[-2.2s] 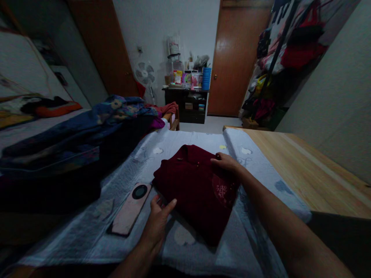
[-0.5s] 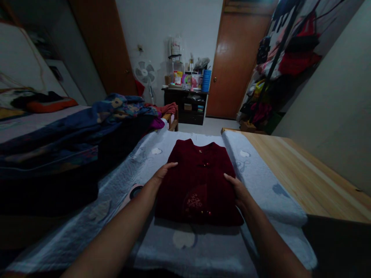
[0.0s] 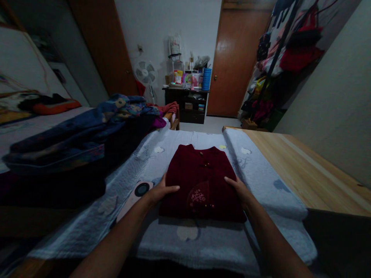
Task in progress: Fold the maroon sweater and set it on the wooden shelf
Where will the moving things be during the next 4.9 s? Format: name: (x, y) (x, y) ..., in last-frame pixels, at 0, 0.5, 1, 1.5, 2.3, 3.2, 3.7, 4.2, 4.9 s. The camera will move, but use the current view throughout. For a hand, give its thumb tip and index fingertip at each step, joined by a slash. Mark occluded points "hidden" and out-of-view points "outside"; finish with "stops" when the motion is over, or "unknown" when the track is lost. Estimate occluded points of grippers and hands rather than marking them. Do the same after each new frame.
left hand: (179, 187)/(175, 170) (187, 178)/(183, 162) (201, 180)/(201, 171) (205, 162)/(200, 155) (206, 164)/(200, 155) (205, 164)/(201, 155) (191, 154)/(193, 148) (193, 152)/(193, 150) (193, 146)/(190, 143)
right hand: (224, 178)/(224, 171) (215, 175)/(218, 162) (205, 176)/(206, 164) (210, 162)/(208, 158) (213, 153)/(218, 153) (211, 150)/(211, 147) (203, 163)/(204, 156) (201, 163)/(203, 155) (196, 163)/(203, 154)

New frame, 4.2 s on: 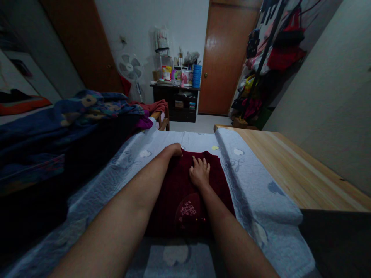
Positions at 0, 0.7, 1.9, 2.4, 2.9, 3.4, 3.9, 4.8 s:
left hand: (183, 156)/(183, 153) (183, 148)/(180, 145) (165, 173)/(158, 162) (188, 160)/(189, 157) (195, 171)/(190, 160) (204, 177)/(190, 161) unknown
right hand: (192, 168)/(194, 158) (186, 168)/(194, 157) (187, 168)/(194, 158) (191, 167)/(193, 158) (194, 161)/(192, 156) (196, 158)/(196, 155) (213, 164)/(219, 160) (219, 174)/(218, 171)

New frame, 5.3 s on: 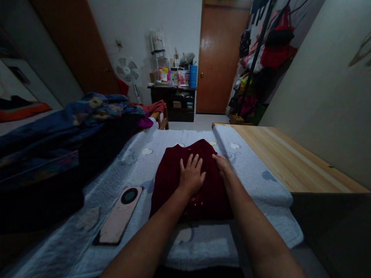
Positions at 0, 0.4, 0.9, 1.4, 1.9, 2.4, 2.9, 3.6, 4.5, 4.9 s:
left hand: (205, 172)/(203, 160) (209, 177)/(203, 164) (199, 172)/(194, 161) (204, 172)/(195, 160) (200, 171)/(195, 160) (199, 171)/(195, 161) (199, 171)/(195, 160) (199, 171)/(195, 160) (195, 161)/(186, 153) (191, 156)/(186, 149)
right hand: (209, 156)/(209, 158) (212, 159)/(213, 152) (201, 161)/(201, 152) (201, 148)/(206, 145) (201, 154)/(202, 147) (202, 171)/(202, 161) (202, 184)/(204, 173) (211, 191)/(208, 180) (197, 190)/(194, 178) (197, 189)/(194, 178)

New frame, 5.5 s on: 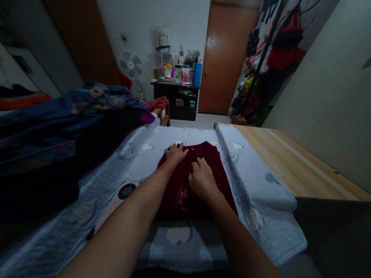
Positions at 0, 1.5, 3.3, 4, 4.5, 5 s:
left hand: (188, 150)/(183, 143) (172, 164)/(159, 152) (177, 152)/(175, 150) (187, 157)/(184, 150) (193, 159)/(185, 150) (192, 161)/(187, 150)
right hand: (192, 174)/(192, 165) (183, 176)/(188, 164) (183, 176)/(188, 164) (185, 176)/(189, 163) (194, 165)/(199, 158) (197, 156)/(203, 151)

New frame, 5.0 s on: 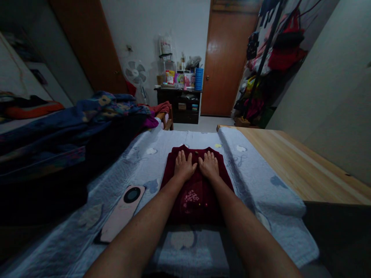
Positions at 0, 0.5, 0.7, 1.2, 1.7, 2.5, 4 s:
left hand: (195, 164)/(190, 154) (200, 163)/(190, 155) (202, 164)/(193, 155) (203, 167)/(194, 156) (203, 168)/(193, 156) unknown
right hand: (200, 159)/(205, 154) (200, 154)/(202, 153) (203, 152)/(206, 149) (207, 158)/(211, 151) (205, 171)/(210, 162) (208, 200)/(211, 184) (205, 159)/(208, 152)

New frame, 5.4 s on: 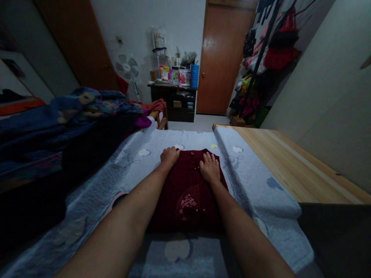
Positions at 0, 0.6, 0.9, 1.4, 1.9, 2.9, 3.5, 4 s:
maroon sweater: (190, 189) (190, 189) (190, 189) (190, 189) (192, 188) (192, 188) (204, 176) (253, 142)
left hand: (179, 151)/(175, 151) (189, 167)/(183, 157) (196, 182)/(189, 168) (191, 179)/(182, 167) (171, 180)/(160, 168) (171, 175)/(175, 176) (181, 165)/(185, 165) (228, 133)/(232, 133)

